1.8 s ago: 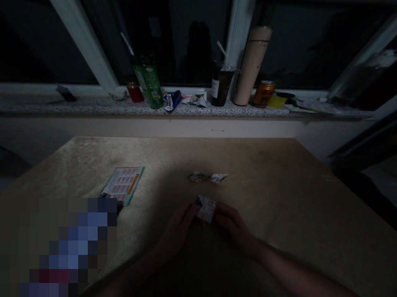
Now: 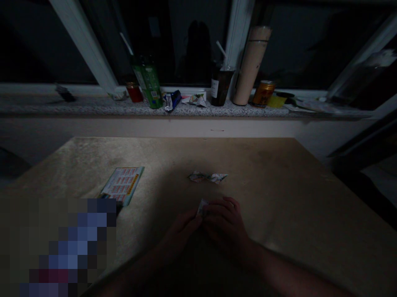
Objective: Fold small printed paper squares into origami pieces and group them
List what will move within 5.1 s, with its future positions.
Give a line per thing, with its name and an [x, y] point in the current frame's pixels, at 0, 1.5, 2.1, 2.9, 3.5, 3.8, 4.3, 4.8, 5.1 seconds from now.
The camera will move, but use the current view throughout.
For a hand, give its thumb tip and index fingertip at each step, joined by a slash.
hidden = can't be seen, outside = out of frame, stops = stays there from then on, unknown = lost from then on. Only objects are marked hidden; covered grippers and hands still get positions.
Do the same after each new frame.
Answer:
small folded printed paper square: [202, 210] [200, 220] [207, 217] [205, 217] [205, 215] [205, 215] [206, 217] [208, 218] [210, 215]
left hand: [199, 217]/[203, 210] [202, 212]/[205, 217] [204, 216]/[209, 219] [209, 227]/[211, 221] [208, 220]/[209, 228] [207, 220]/[209, 231] [209, 222]/[205, 238] [208, 224]/[208, 233] [204, 216]/[207, 232]
right hand: [207, 224]/[203, 222] [206, 232]/[205, 226] [208, 224]/[213, 215] [212, 217]/[216, 227] [212, 216]/[217, 228] [212, 215]/[215, 227] [208, 218]/[211, 229] [212, 209]/[214, 221] [214, 209]/[215, 220]

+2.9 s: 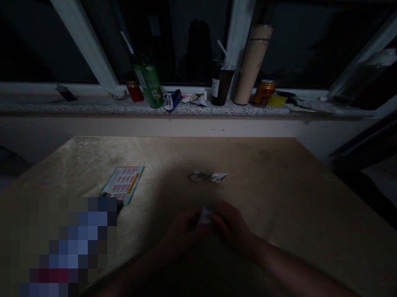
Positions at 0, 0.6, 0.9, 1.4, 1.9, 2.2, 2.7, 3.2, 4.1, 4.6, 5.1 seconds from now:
small folded printed paper square: [205, 216] [205, 215] [206, 214] [206, 216] [209, 218] [210, 215] [211, 215] [211, 215] [210, 219] [209, 210] [204, 208]
left hand: [210, 227]/[211, 220] [208, 219]/[209, 227] [208, 219]/[209, 230] [210, 221]/[206, 237] [209, 223]/[208, 233] [205, 216]/[207, 231] [204, 216]/[209, 232] [203, 216]/[200, 232] [207, 219]/[203, 236] [205, 214]/[201, 231] [204, 212]/[203, 225]
right hand: [212, 216]/[217, 226] [212, 215]/[217, 227] [213, 214]/[216, 227] [209, 217]/[211, 228] [213, 209]/[214, 220] [214, 208]/[215, 220] [214, 208]/[216, 220] [215, 205]/[217, 218] [210, 212]/[213, 225] [209, 213]/[210, 228] [211, 208]/[216, 224]

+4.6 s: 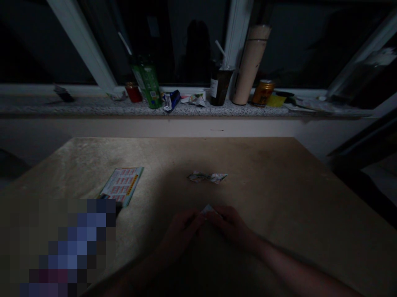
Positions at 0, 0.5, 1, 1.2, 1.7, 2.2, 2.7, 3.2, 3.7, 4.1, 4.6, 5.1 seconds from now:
small folded printed paper square: [208, 210] [203, 208] [201, 212] [200, 214] [200, 216] [200, 213] [203, 212] [205, 208] [205, 210] [209, 210] [213, 217] [213, 218]
left hand: [204, 215]/[200, 232] [203, 213]/[203, 226] [203, 215]/[203, 226] [204, 217]/[202, 230] [205, 221]/[204, 236] [205, 216]/[203, 240] [201, 211]/[202, 233] [201, 212]/[205, 204] [201, 213]/[202, 198] [199, 215]/[203, 203] [201, 231]/[207, 211] [203, 232]/[207, 212]
right hand: [208, 214]/[209, 229] [210, 209]/[216, 225] [209, 212]/[207, 228] [209, 214]/[206, 231] [208, 212]/[212, 228] [208, 214]/[211, 229] [209, 213]/[215, 229] [211, 211]/[220, 225] [209, 214]/[208, 219] [207, 214]/[209, 223] [207, 220]/[210, 229] [205, 220]/[203, 225]

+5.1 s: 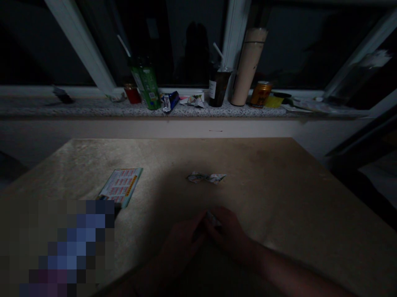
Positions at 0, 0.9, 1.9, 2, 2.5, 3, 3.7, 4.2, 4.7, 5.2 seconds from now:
small folded printed paper square: [212, 219] [214, 222] [209, 223] [205, 219] [202, 215] [205, 215] [204, 212] [202, 212] [197, 211] [198, 207]
left hand: [202, 232]/[206, 212] [208, 238]/[208, 213] [206, 231]/[208, 212] [203, 226]/[205, 211] [201, 222]/[204, 206] [205, 222]/[209, 210] [204, 219]/[211, 212] [197, 212]/[204, 228] [200, 218]/[204, 229] [204, 217]/[206, 217]
right hand: [204, 220]/[203, 225] [206, 223]/[209, 231] [205, 231]/[204, 225] [205, 229]/[202, 221] [209, 225]/[200, 210] [208, 222]/[201, 209] [212, 220]/[204, 208] [213, 220]/[204, 209] [208, 225]/[200, 213] [209, 224]/[200, 212]

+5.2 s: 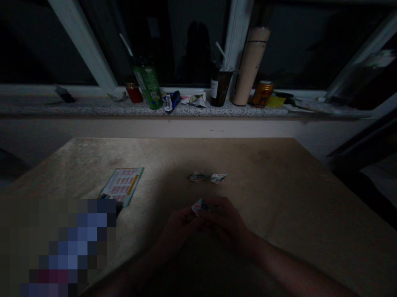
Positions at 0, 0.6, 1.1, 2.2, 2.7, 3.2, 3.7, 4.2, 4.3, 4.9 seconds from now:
small folded printed paper square: [200, 207] [205, 219] [207, 221] [211, 231] [209, 218] [205, 217] [206, 219] [203, 217] [203, 216] [205, 222]
left hand: [206, 217]/[207, 217] [210, 229]/[212, 239] [212, 233]/[209, 249] [208, 223]/[210, 236] [202, 216]/[203, 231] [199, 214]/[200, 226] [200, 214]/[200, 216] [203, 217]/[200, 224] [201, 215]/[198, 227] [203, 215]/[204, 225]
right hand: [211, 224]/[201, 212] [204, 218]/[209, 231] [205, 218]/[211, 232] [205, 216]/[207, 235] [203, 226]/[202, 245] [202, 228]/[201, 241] [203, 229]/[204, 246] [203, 227]/[205, 245] [203, 226]/[205, 244] [208, 218]/[208, 233]

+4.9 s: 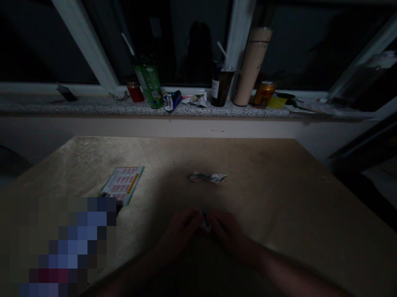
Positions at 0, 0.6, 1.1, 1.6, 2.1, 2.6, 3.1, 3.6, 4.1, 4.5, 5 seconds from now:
small folded printed paper square: [204, 222] hidden hidden hidden hidden hidden [207, 223] [206, 230] [207, 222] [208, 217] [210, 217]
left hand: [203, 215]/[203, 225] [205, 214]/[207, 214] [206, 219]/[208, 214] [205, 218]/[208, 213] [202, 218]/[207, 214] [202, 218]/[208, 215] [207, 223]/[210, 227] [205, 220]/[206, 234] [200, 214]/[200, 228] [199, 213]/[204, 204] [200, 217]/[204, 210]
right hand: [208, 218]/[208, 233] [208, 220]/[201, 212] [210, 225]/[203, 221] [210, 223]/[205, 219] [209, 224]/[204, 220] [208, 225]/[203, 221] [208, 215]/[209, 221] [208, 218]/[211, 231] [214, 211]/[216, 222] [214, 209]/[215, 220] [217, 205]/[219, 217]

